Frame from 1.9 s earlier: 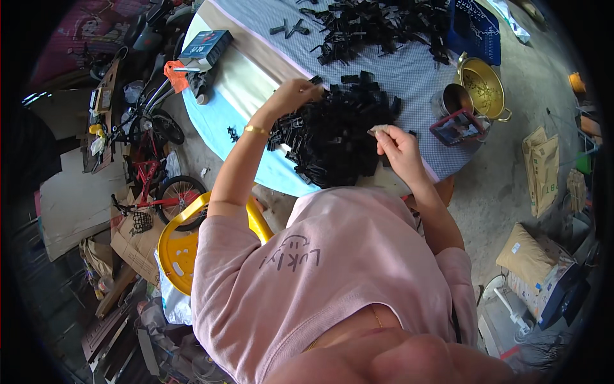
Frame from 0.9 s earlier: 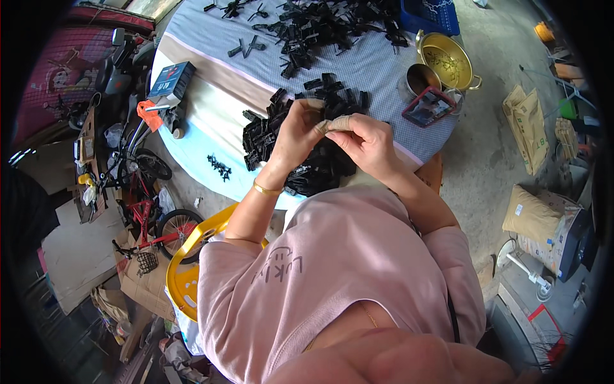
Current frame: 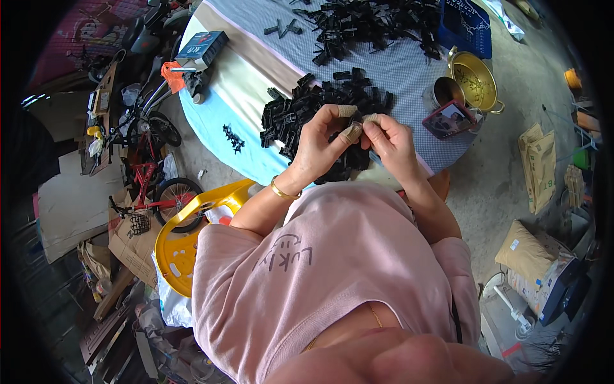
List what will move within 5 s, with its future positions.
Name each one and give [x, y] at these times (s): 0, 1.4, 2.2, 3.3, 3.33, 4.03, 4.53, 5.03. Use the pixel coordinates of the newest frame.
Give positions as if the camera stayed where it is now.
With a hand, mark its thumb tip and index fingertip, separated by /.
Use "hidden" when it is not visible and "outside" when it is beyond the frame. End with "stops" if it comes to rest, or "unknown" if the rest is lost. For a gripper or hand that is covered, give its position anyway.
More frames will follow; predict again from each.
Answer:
black plastic clip: hidden hidden hidden [350, 99] [353, 104] [360, 139] [356, 122] [355, 129]
left hand: [356, 131]/[351, 114] [359, 141]/[359, 116] [327, 118]/[329, 94] [340, 100]/[345, 83] [344, 109]/[349, 89] [365, 148]/[359, 104] [355, 132]/[352, 114] [351, 134]/[350, 122]
right hand: [366, 124]/[361, 127] [364, 127]/[363, 130] [372, 119]/[365, 117] [362, 128]/[367, 111] [362, 129]/[367, 111] [363, 129]/[368, 130] [366, 128]/[360, 128] [361, 131]/[357, 135]

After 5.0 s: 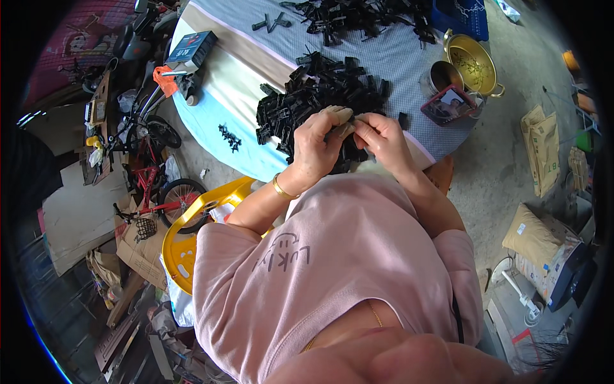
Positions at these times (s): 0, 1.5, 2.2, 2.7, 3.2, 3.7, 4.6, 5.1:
small thin metal tool: [352, 121] [346, 125] [348, 130] [355, 115] [355, 116] [350, 120] [362, 124] [368, 126]
black plastic clip: [349, 121] [337, 130] hidden hidden hidden hidden hidden hidden
black plastic clip: hidden hidden [303, 59] [342, 99] [351, 124] [347, 115] [342, 125] [358, 126]
left hand: [345, 126]/[344, 114] [341, 134]/[339, 120] [306, 64]/[298, 51] [333, 95]/[336, 88] [355, 135]/[352, 103] [348, 127]/[344, 108] [332, 113]/[346, 103] [363, 142]/[365, 118]
right hand: [356, 122]/[351, 127] [346, 129]/[340, 131] [355, 132]/[352, 128] [353, 127]/[356, 110] [348, 126]/[362, 117] [359, 123]/[354, 122] [360, 137]/[364, 130] [360, 132]/[367, 128]

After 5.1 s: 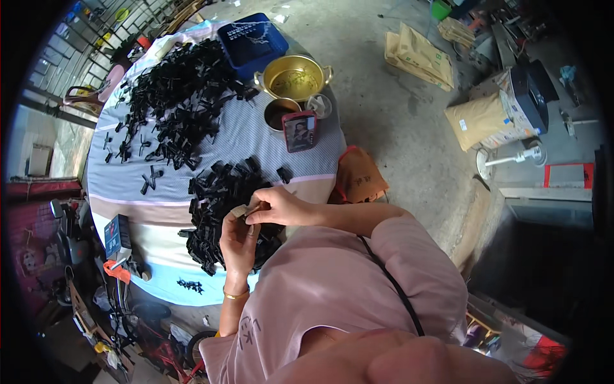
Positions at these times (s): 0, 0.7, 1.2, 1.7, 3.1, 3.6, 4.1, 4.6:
small thin metal tool: [251, 211] [243, 218] [254, 196] [257, 199] [240, 216] [240, 220] [245, 201] [241, 224]
black plastic clip: hidden hidden hidden hidden [231, 220] [235, 218] [212, 216] [226, 221]
left hand: [258, 225]/[244, 208] [245, 224]/[232, 215] [247, 207]/[242, 197] [201, 185]/[201, 176] [238, 224]/[226, 209] [241, 224]/[232, 215] [218, 221]/[212, 215] [216, 231]/[222, 213]
right hand: [249, 221]/[253, 212] [247, 219]/[245, 221] [257, 192]/[255, 194] [258, 199]/[259, 197] [243, 217]/[245, 216] [241, 218]/[245, 220] [250, 202]/[247, 203] [246, 223]/[242, 215]

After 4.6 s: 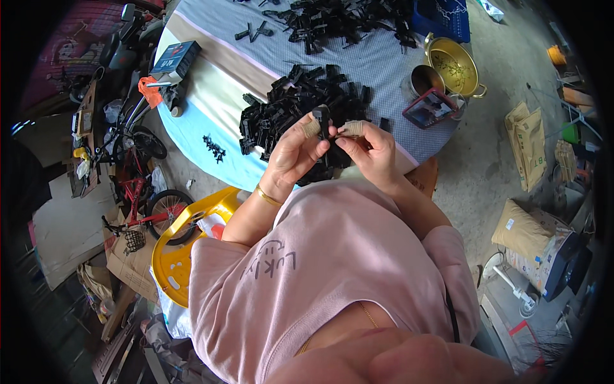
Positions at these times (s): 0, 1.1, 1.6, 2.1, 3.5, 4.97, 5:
left hand: [308, 122]/[324, 111] [333, 140]/[330, 118] [329, 133]/[330, 114] [321, 133]/[323, 112] [301, 54]/[297, 51] [334, 141]/[330, 122] [333, 141]/[329, 122]

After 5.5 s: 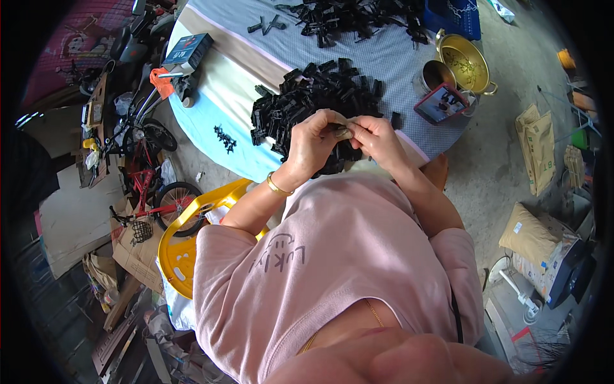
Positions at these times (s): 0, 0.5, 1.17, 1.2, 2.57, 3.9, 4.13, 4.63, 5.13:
small thin metal tool: [346, 125] [359, 120] [354, 118] [353, 119] hidden [329, 108] [332, 120] [327, 119] [335, 122]
black plastic clip: [340, 129] [341, 130] [340, 129] [339, 128] [319, 42] hidden hidden hidden hidden
left hand: [346, 133]/[343, 120] [346, 144]/[339, 109] [339, 136]/[334, 134] [339, 135]/[333, 132] [308, 127]/[304, 113] [334, 135]/[322, 96] [331, 127]/[315, 100] [326, 124]/[321, 109] [331, 125]/[329, 113]
right hand: [350, 125]/[343, 130] [355, 126]/[356, 115] [358, 123]/[353, 116] [357, 124]/[352, 118] [322, 38]/[323, 36] [325, 129]/[329, 128] [339, 116]/[334, 116] [334, 119]/[330, 121] [339, 120]/[334, 126]

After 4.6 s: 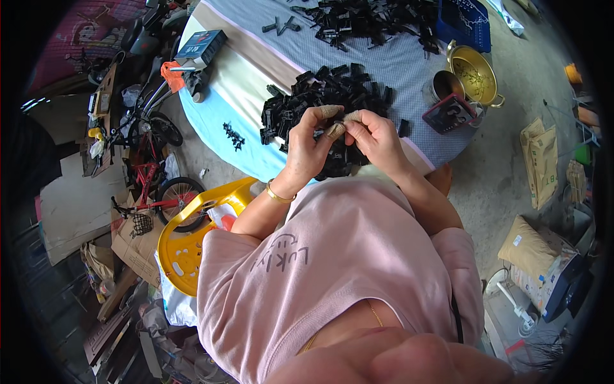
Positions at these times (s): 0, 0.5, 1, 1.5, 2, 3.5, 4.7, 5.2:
small thin metal tool: [341, 122] [348, 126] [347, 136] [358, 127] [349, 130] [373, 57] [347, 117] [345, 122]
black plastic clip: [337, 119] [342, 125] [338, 120] [346, 130] [341, 128] [371, 51] hidden hidden
black plastic clip: hidden hidden hidden hidden hidden hidden [316, 108] [333, 117]
left hand: [339, 127]/[335, 112] [344, 128]/[342, 117] [328, 115]/[339, 103] [351, 145]/[348, 115] [348, 136]/[343, 118] [316, 119]/[316, 102] [326, 125]/[316, 94] [339, 129]/[335, 105]
right hand: [347, 122]/[343, 124] [351, 124]/[347, 130] [351, 139]/[359, 126] [350, 132]/[353, 128] [355, 132]/[350, 137] [370, 57]/[378, 60] [356, 121]/[344, 114] [357, 127]/[347, 125]

